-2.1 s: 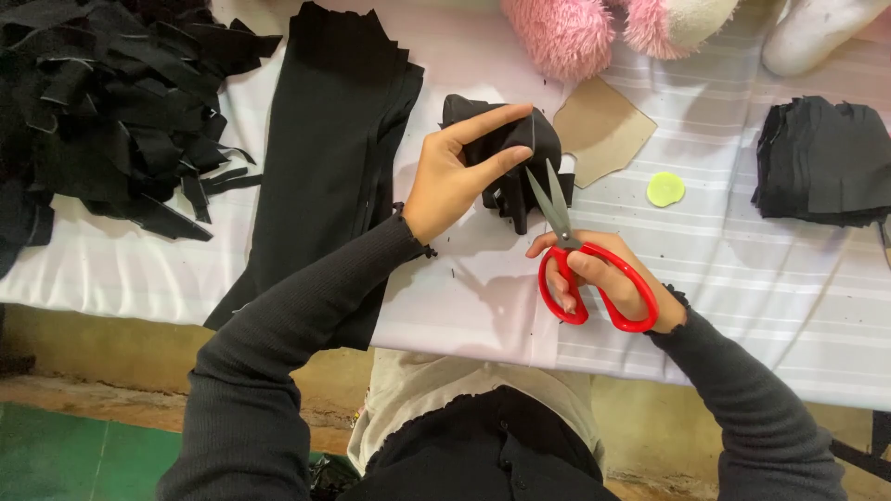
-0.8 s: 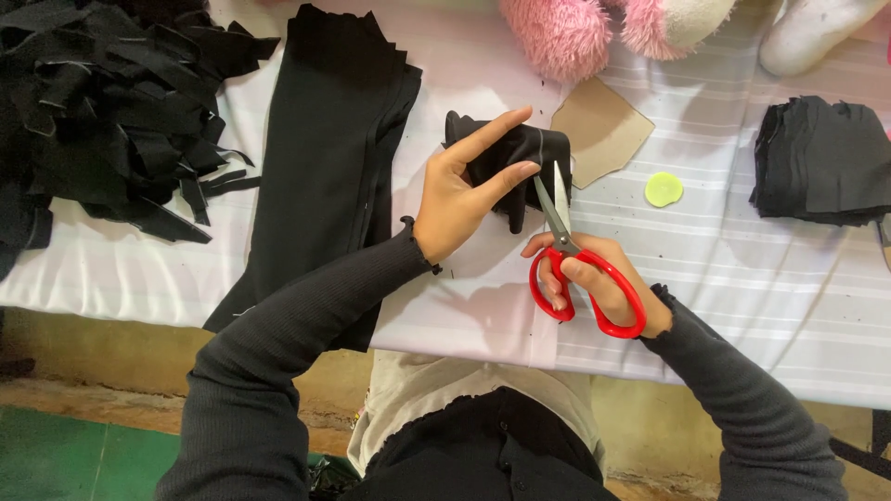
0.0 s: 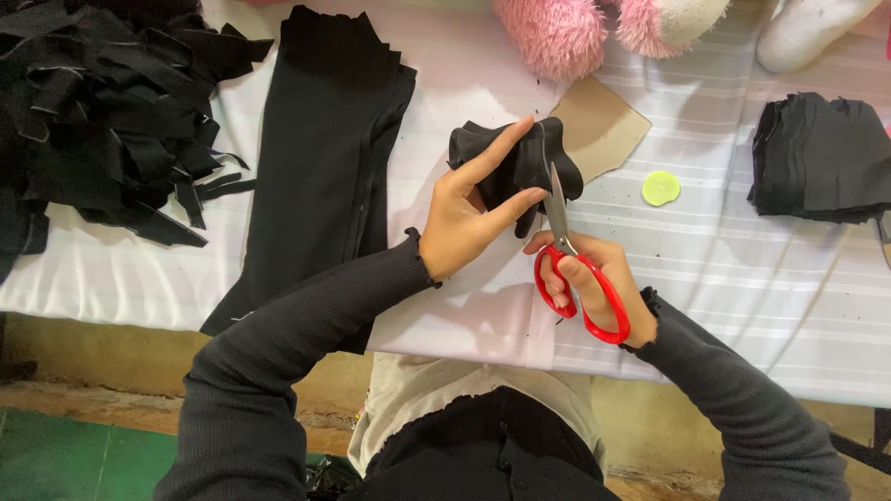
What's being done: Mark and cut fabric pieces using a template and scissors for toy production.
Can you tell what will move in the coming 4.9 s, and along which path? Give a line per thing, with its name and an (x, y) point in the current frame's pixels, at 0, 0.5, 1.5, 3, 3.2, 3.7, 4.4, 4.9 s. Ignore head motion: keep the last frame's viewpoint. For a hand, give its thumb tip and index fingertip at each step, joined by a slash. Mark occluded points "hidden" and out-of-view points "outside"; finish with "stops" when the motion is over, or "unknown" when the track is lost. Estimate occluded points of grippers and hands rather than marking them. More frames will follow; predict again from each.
left hand: (542, 191)/(521, 114) (537, 193)/(512, 113) (542, 196)/(522, 111) (536, 188)/(527, 129) (537, 190)/(526, 129) (541, 194)/(517, 125) stops
right hand: (559, 258)/(526, 255) (565, 253)/(526, 258) (582, 263)/(535, 261) (569, 253)/(532, 258) (575, 249)/(538, 255) (577, 242)/(542, 253) (575, 241)/(540, 251) (585, 255)/(525, 258)

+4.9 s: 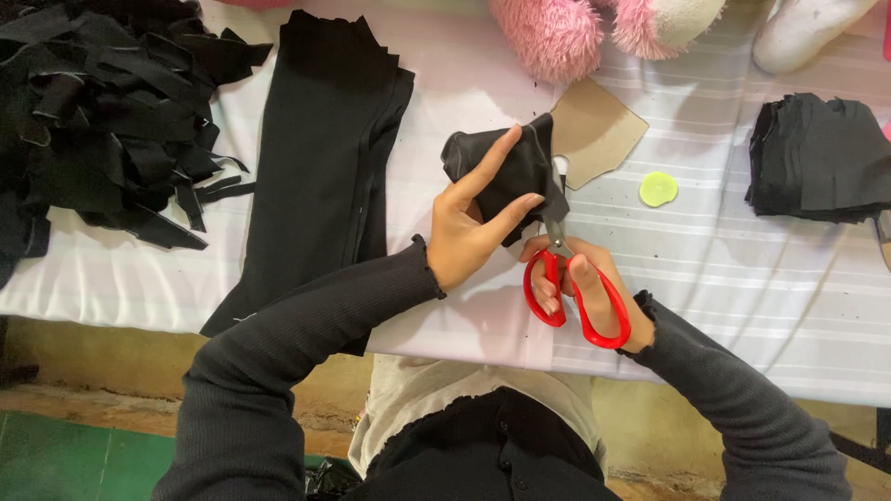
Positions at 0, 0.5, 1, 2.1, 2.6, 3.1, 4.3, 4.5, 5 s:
chalk-marked black fabric piece: (512, 174) (530, 193) (531, 193) (516, 180) (515, 177) (517, 178) (529, 189) stops
left hand: (536, 197)/(510, 127) (552, 227)/(541, 159) (555, 225)/(544, 157) (538, 198)/(527, 133) (539, 196)/(525, 129) (537, 194)/(524, 124) (551, 219)/(545, 140) stops
right hand: (581, 254)/(521, 258) (600, 248)/(542, 285) (599, 243)/(547, 283) (560, 247)/(533, 257) (563, 243)/(536, 251) (584, 249)/(531, 251) (579, 244)/(546, 265) (575, 241)/(544, 261) (586, 250)/(543, 274)

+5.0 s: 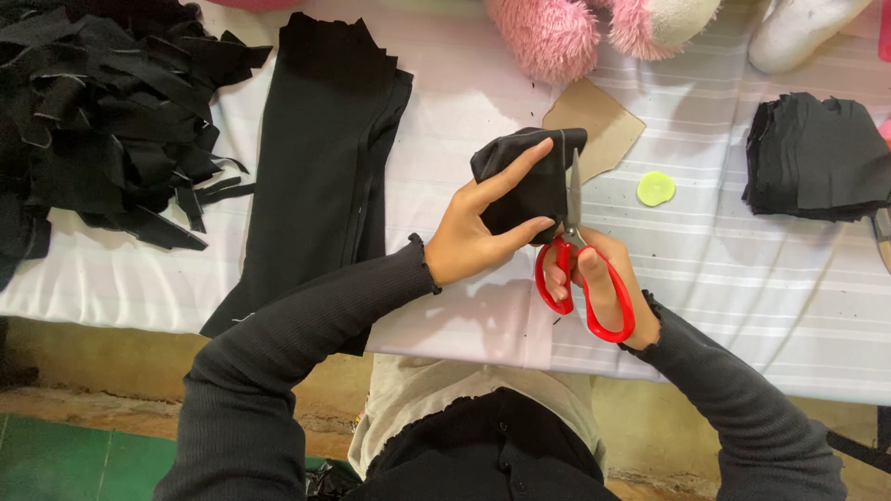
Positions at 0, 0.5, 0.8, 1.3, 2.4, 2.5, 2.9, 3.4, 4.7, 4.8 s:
left hand: (552, 219)/(545, 139) (555, 223)/(551, 142) (557, 223)/(550, 143) (556, 223)/(550, 141) (546, 210)/(549, 152) (551, 211)/(550, 146) (539, 205)/(544, 162) (536, 200)/(538, 150) (539, 205)/(530, 146) (538, 204)/(528, 146)

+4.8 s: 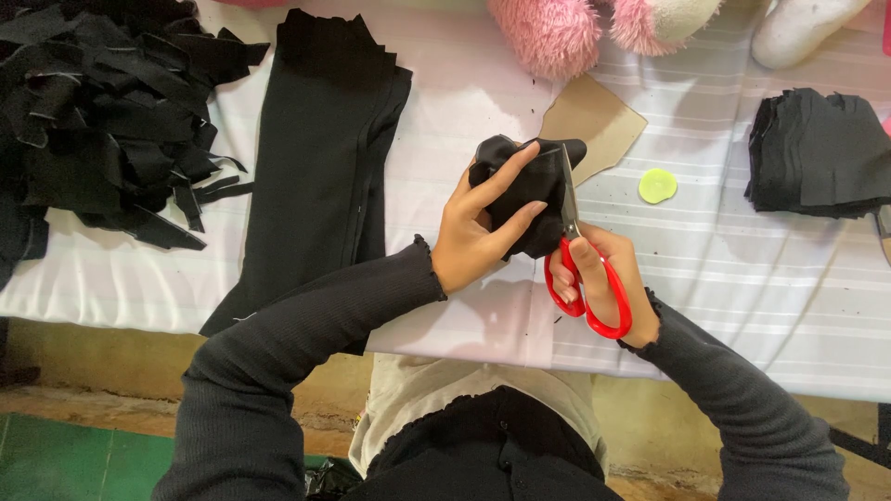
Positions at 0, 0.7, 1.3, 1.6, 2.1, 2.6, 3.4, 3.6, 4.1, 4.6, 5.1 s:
red-handled scissors: (574, 241) (568, 243) (564, 246) (570, 243) (573, 242) (575, 240) (580, 235) (586, 231) (628, 217) (607, 220) (574, 241)
chalk-marked black fabric piece: (526, 192) (526, 188) (522, 187) (528, 189) (530, 190) (528, 190) (505, 201) (527, 219) (541, 213) (539, 203) (499, 191)
left hand: (537, 202)/(527, 144) (536, 194)/(533, 139) (536, 196)/(531, 132) (540, 200)/(536, 136) (541, 201)/(536, 139) (544, 200)/(525, 123) (513, 165)/(503, 102) (556, 232)/(575, 149) (548, 206)/(560, 146) (537, 229)/(561, 232) (519, 165)/(534, 146)
right hand: (574, 237)/(558, 279) (571, 239)/(550, 277) (575, 247)/(536, 273) (577, 245)/(545, 279) (574, 239)/(555, 281) (574, 234)/(569, 280) (571, 230)/(551, 198) (570, 231)/(554, 221) (609, 210)/(599, 205) (586, 212)/(577, 213) (587, 250)/(526, 234)

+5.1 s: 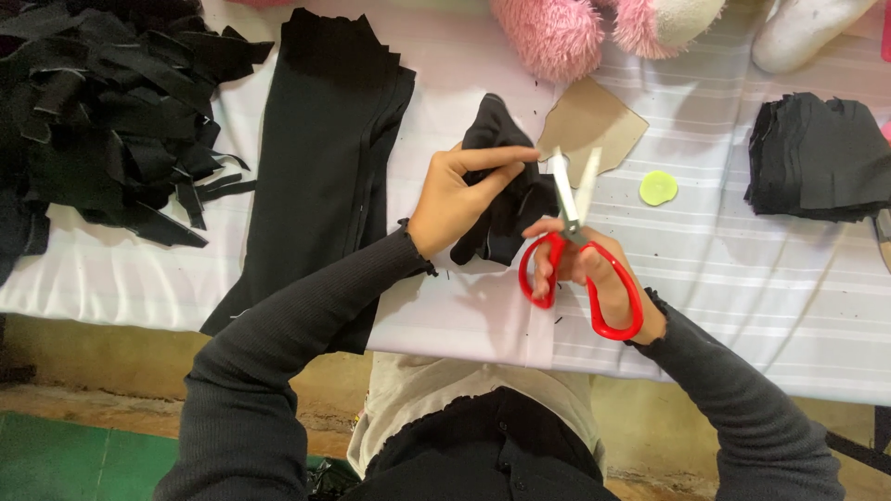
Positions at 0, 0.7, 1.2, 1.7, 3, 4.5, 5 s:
left hand: (521, 166)/(536, 147) (525, 165)/(531, 138) (524, 166)/(535, 134) (536, 182)/(547, 152) (540, 195)/(546, 137) (543, 192)/(540, 125) (531, 177)/(534, 126)
right hand: (588, 249)/(527, 234) (562, 255)/(517, 252) (576, 245)/(532, 243) (558, 253)/(524, 251) (566, 255)/(531, 253) (563, 247)/(540, 259) (571, 256)/(534, 257)

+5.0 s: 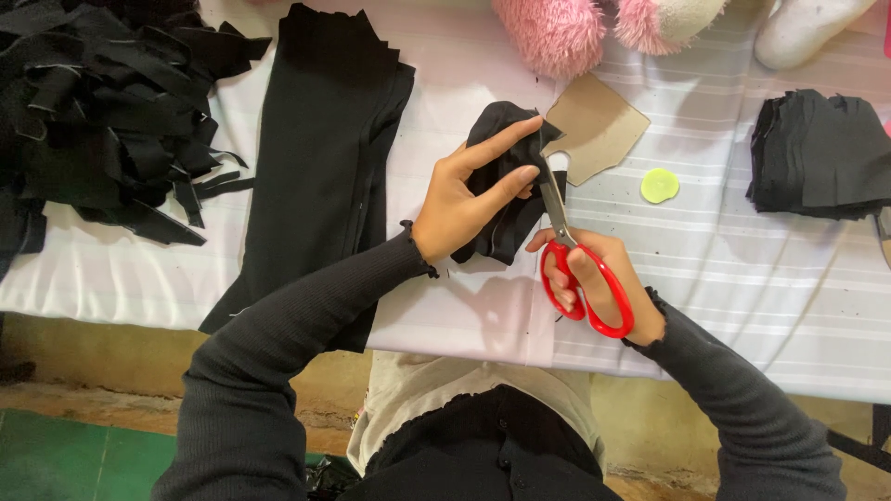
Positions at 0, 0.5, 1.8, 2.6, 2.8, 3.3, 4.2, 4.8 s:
chalk-marked black fabric piece: (508, 177) (536, 189) (533, 190) (522, 183) (529, 188) (528, 186) (525, 184) (537, 196)
left hand: (530, 173)/(534, 121) (557, 210)/(557, 136) (558, 213)/(553, 132) (537, 186)/(541, 131) (545, 199)/(552, 133) (542, 190)/(543, 124) (543, 191)/(541, 122) (557, 216)/(565, 141)
right hand: (570, 252)/(533, 254) (587, 248)/(531, 248) (577, 227)/(549, 265) (577, 251)/(533, 255) (584, 245)/(538, 261) (568, 239)/(542, 258) (569, 243)/(542, 251) (588, 242)/(555, 278)

